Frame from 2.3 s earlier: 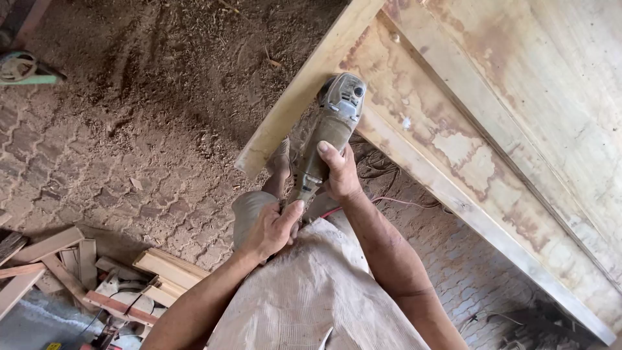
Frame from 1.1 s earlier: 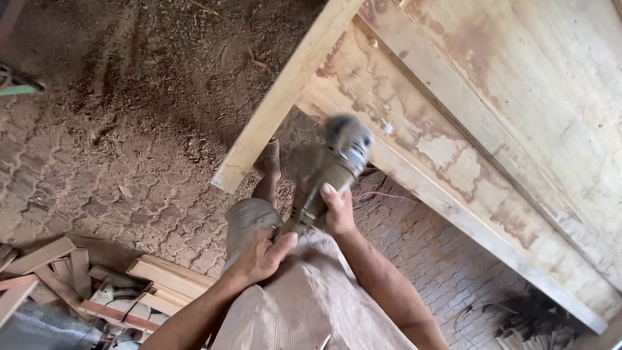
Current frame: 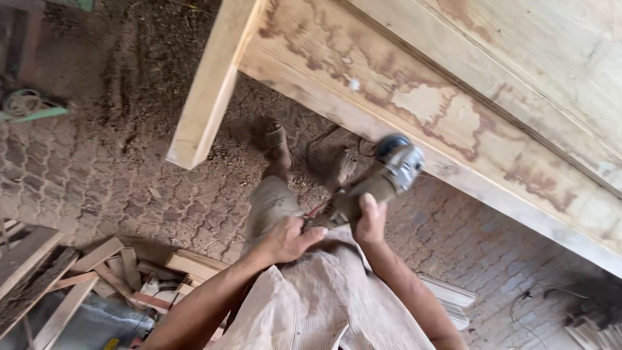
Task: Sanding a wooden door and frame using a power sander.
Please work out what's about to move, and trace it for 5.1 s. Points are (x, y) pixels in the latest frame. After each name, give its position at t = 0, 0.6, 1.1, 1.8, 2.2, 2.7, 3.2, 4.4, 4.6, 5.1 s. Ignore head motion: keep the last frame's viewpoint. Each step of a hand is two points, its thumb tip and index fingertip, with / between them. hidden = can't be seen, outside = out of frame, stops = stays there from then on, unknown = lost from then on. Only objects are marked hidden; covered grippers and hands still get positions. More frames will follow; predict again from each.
grey power sander with blue disc and red cord: (374, 185) (248, 138) (410, 206) (297, 140) (243, 122) (276, 134) (329, 35) outside outside outside
left hand: (315, 244)/(314, 241) (228, 206)/(238, 236) (357, 239)/(334, 255) (259, 202)/(259, 225) (222, 189)/(230, 227) (231, 229)/(250, 213) (317, 138)/(294, 126) outside outside outside
right hand: (360, 191)/(356, 183) (221, 157)/(242, 138) (389, 202)/(390, 210) (277, 151)/(290, 138) (207, 135)/(226, 119) (270, 143)/(262, 134) (325, 31)/(327, 30) outside outside outside

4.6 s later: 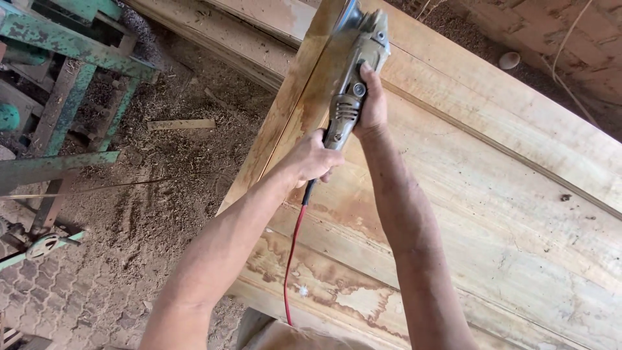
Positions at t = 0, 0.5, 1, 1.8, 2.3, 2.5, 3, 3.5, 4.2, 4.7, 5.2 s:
grey power sander with blue disc and red cord: (357, 80) (323, 139) (300, 193) (217, 310) (288, 208) (342, 125) (378, 68) (360, 96) (324, 163) (301, 221) (261, 275)
left hand: (341, 161)/(338, 147) (309, 216)/(304, 204) (285, 272)/(283, 258) outside (272, 289)/(273, 280) (327, 209)/(328, 195) (366, 150)/(363, 142) (347, 173)/(342, 163) (314, 235)/(309, 225) (286, 296)/(285, 282) outside/(243, 344)
right hand: (367, 69)/(352, 70) (331, 125)/(315, 135) (306, 178)/(297, 188) (210, 311)/(217, 292) (294, 201)/(286, 206) (355, 120)/(340, 126) (390, 59)/(373, 59) (372, 81)/(354, 94) (335, 149)/(321, 157) (310, 204)/(301, 211) (267, 261)/(265, 259)

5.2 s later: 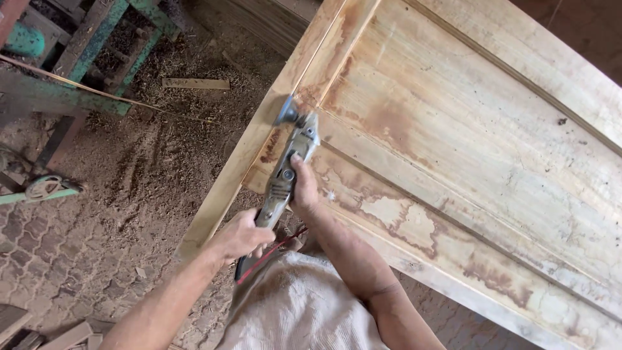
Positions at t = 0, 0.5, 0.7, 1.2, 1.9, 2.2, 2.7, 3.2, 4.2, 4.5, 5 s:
grey power sander with blue disc and red cord: (290, 167) (290, 158) (318, 127) (305, 164) (229, 258) (260, 234) (265, 228) (252, 243) (221, 272) (250, 242) (242, 254)
left hand: (273, 237)/(270, 230) (275, 223)/(272, 217) (305, 193)/(298, 188) (287, 234)/(283, 228) (206, 345)/(204, 333) (241, 309)/(234, 306) (242, 306)/(240, 293) (234, 321)/(231, 315) outside/(198, 346) (227, 320)/(226, 310) (220, 336)/(219, 326)
right hand: (295, 158)/(289, 163) (292, 148)/(289, 151) (320, 115)/(314, 124) (309, 153)/(305, 159) (229, 254)/(230, 241) (261, 226)/(254, 229) (267, 216)/(264, 214) (253, 231)/(252, 230) (221, 267)/(225, 255) (251, 232)/(251, 229) (246, 243)/(249, 241)

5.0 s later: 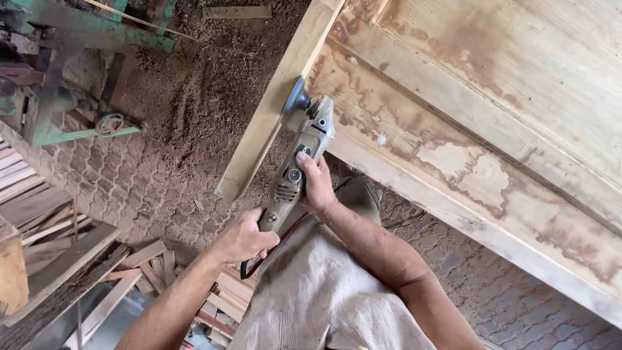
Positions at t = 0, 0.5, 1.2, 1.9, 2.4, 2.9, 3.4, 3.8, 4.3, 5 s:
grey power sander with blue disc and red cord: (297, 165) (264, 203) (279, 169) (246, 209) (244, 213) (286, 167) (255, 208) (244, 219) (275, 203) (268, 213)
left hand: (277, 240)/(274, 234) (242, 276)/(244, 267) (256, 243)/(255, 234) (219, 284)/(221, 274) (218, 288)/(224, 273) (259, 243)/(257, 234) (226, 286)/(227, 278) (218, 293)/(223, 281) (252, 274)/(253, 265) (243, 288)/(241, 281)
right hand: (301, 155)/(303, 156) (264, 193)/(268, 192) (282, 157)/(284, 158) (248, 201)/(253, 197) (244, 206)/(248, 199) (290, 156)/(291, 160) (255, 196)/(261, 198) (244, 211)/(245, 210) (278, 192)/(280, 194) (271, 203)/(273, 205)

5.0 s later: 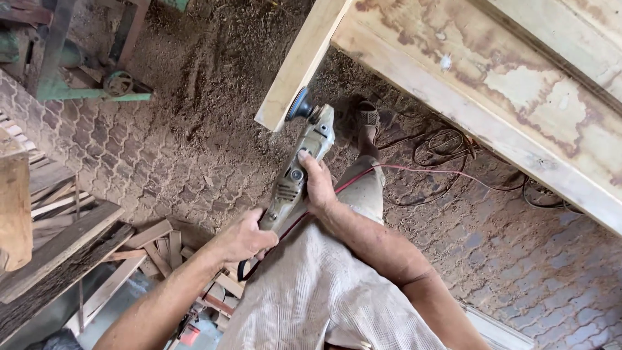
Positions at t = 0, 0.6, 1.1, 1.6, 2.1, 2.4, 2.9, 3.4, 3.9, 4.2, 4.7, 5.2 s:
grey power sander with blue disc and red cord: (299, 165) (304, 155) (280, 186) (322, 136) outside outside (381, 131) outside outside (433, 53) (418, 55) outside
left hand: (274, 239)/(271, 234) (274, 234)/(272, 227) (264, 284)/(266, 250) (361, 215)/(378, 220) (490, 44)/(497, 84) outside/(526, 38) (446, 179)/(476, 184) (524, 10)/(535, 46) (525, 51)/(528, 94) (480, 129)/(511, 156) (466, 136)/(489, 141) outside
right hand: (302, 155)/(301, 161) (305, 144)/(300, 149) (292, 194)/(279, 174) (324, 150)/(314, 139) outside outside (395, 150)/(377, 143) outside outside (443, 72)/(420, 69) (451, 61)/(418, 55) outside

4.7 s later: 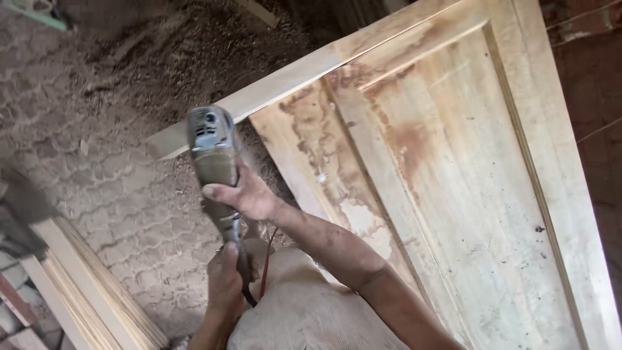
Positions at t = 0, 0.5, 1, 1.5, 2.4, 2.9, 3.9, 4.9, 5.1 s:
grey power sander with blue disc and red cord: (217, 170) (341, 94) (198, 162) (138, 215) (115, 211) (126, 199) (108, 195) (114, 191) (114, 200)
left hand: (229, 245)/(248, 255) (332, 157)/(334, 177) (216, 236)/(232, 259) (173, 279)/(180, 302) (136, 220)/(117, 201) (141, 214)/(134, 191) (104, 198)/(119, 178) (111, 197)/(125, 179) (111, 206)/(127, 186)
right hand: (206, 195)/(204, 173) (336, 101)/(332, 98) (176, 183)/(184, 158) (93, 248)/(108, 215) (128, 218)/(137, 201) (253, 91)/(269, 94) (251, 100)/(266, 104) (243, 96)/(259, 101) (246, 96)/(261, 101)

